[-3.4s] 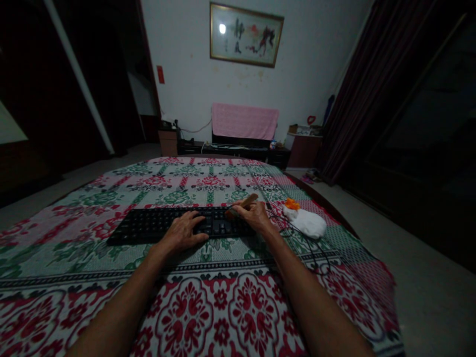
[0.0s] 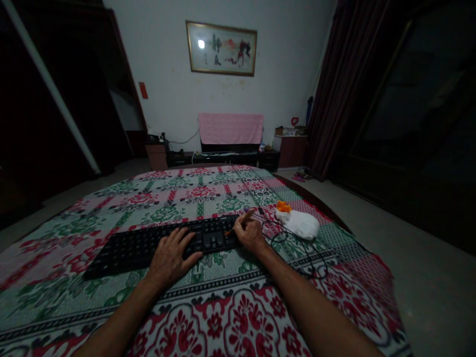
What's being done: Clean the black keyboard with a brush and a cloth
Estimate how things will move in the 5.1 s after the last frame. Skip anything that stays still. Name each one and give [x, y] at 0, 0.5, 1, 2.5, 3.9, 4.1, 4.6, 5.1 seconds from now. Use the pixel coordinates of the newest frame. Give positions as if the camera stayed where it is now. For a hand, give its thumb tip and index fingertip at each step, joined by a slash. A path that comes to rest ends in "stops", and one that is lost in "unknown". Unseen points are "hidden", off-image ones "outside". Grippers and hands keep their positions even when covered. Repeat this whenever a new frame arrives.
wooden-handled brush: [240, 222] [239, 223] [243, 220] [243, 223] [243, 223] [243, 224] [238, 226] [249, 218]
right hand: [238, 222]/[236, 228] [235, 221]/[233, 227] [240, 218]/[237, 222] [237, 222]/[237, 229] [238, 223]/[238, 229] [237, 224]/[239, 227] [234, 227]/[236, 230] [245, 217]/[245, 222]

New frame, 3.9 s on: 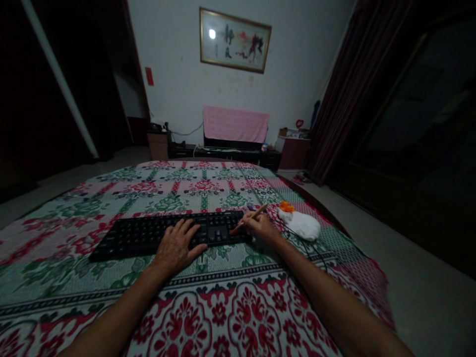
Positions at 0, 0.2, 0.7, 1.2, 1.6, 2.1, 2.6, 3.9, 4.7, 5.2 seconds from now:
right hand: [244, 219]/[243, 225] [244, 220]/[244, 223] [241, 223]/[241, 226] [251, 214]/[251, 219] [247, 220]/[247, 224] [248, 221]/[248, 226] [246, 221]/[246, 224] [245, 220]/[244, 223] stops

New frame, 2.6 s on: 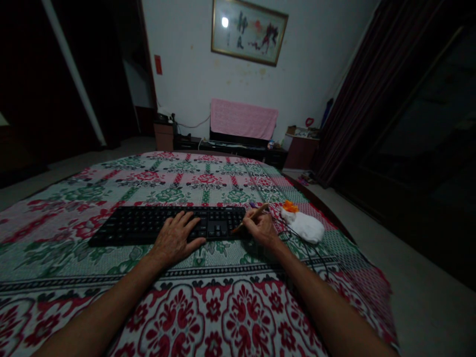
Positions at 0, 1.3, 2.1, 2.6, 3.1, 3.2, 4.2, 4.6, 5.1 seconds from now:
wooden-handled brush: [250, 218] [250, 216] [252, 214] [249, 215] [250, 211] [250, 213] [262, 205] [244, 200] [243, 201]
right hand: [247, 217]/[247, 221] [246, 216]/[245, 220] [250, 213]/[248, 217] [247, 215]/[245, 216] [248, 212]/[245, 213] [245, 213]/[243, 214] [258, 200]/[256, 207] [242, 197]/[240, 199] [239, 198]/[237, 202]

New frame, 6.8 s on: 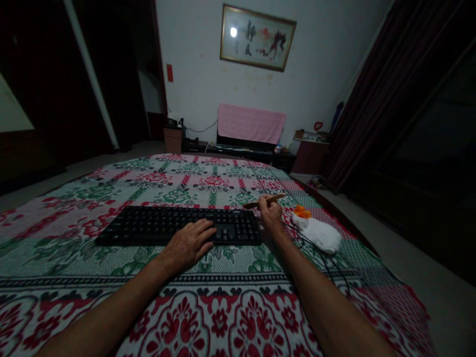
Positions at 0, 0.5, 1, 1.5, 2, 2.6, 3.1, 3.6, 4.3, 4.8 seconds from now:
wooden-handled brush: [263, 201] [263, 204] [258, 204] [247, 205] [245, 205] [247, 208] [244, 214] [249, 207] [252, 205] [251, 212]
right hand: [262, 198]/[259, 199] [260, 198]/[257, 204] [255, 200]/[251, 203] [245, 202]/[239, 206] [243, 203]/[239, 201] [245, 201]/[238, 211] [240, 204]/[236, 218] [246, 198]/[240, 210] stops

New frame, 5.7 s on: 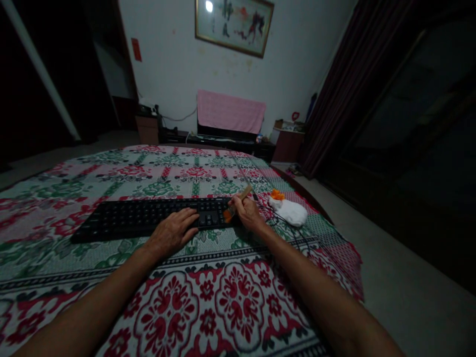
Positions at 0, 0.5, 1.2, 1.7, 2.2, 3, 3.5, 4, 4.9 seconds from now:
wooden-handled brush: [237, 203] [240, 208] [239, 196] [240, 202] [243, 204] [246, 198] [246, 197] [248, 198] [251, 195]
right hand: [236, 197]/[230, 206] [240, 199]/[233, 209] [237, 192]/[231, 196] [238, 193]/[234, 203] [240, 192]/[236, 202] [244, 193]/[241, 205] [245, 191]/[241, 202] [246, 190]/[244, 205] [247, 193]/[243, 196]

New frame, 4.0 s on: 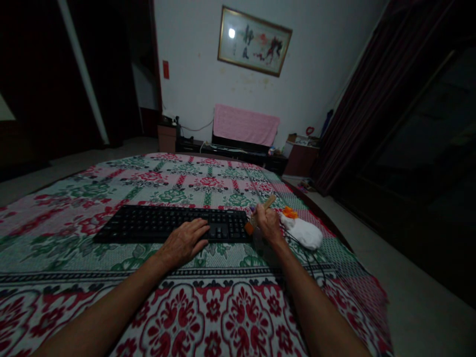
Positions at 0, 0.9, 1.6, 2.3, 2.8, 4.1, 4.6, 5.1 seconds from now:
wooden-handled brush: [260, 213] [262, 210] [262, 211] [263, 212] [266, 212] [262, 222] [254, 211] [256, 222]
right hand: [258, 205]/[255, 220] [259, 209]/[254, 211] [261, 207]/[257, 218] [259, 209]/[260, 220] [262, 208]/[263, 219] [259, 217]/[261, 223] [252, 209]/[248, 211] [253, 220]/[255, 225]

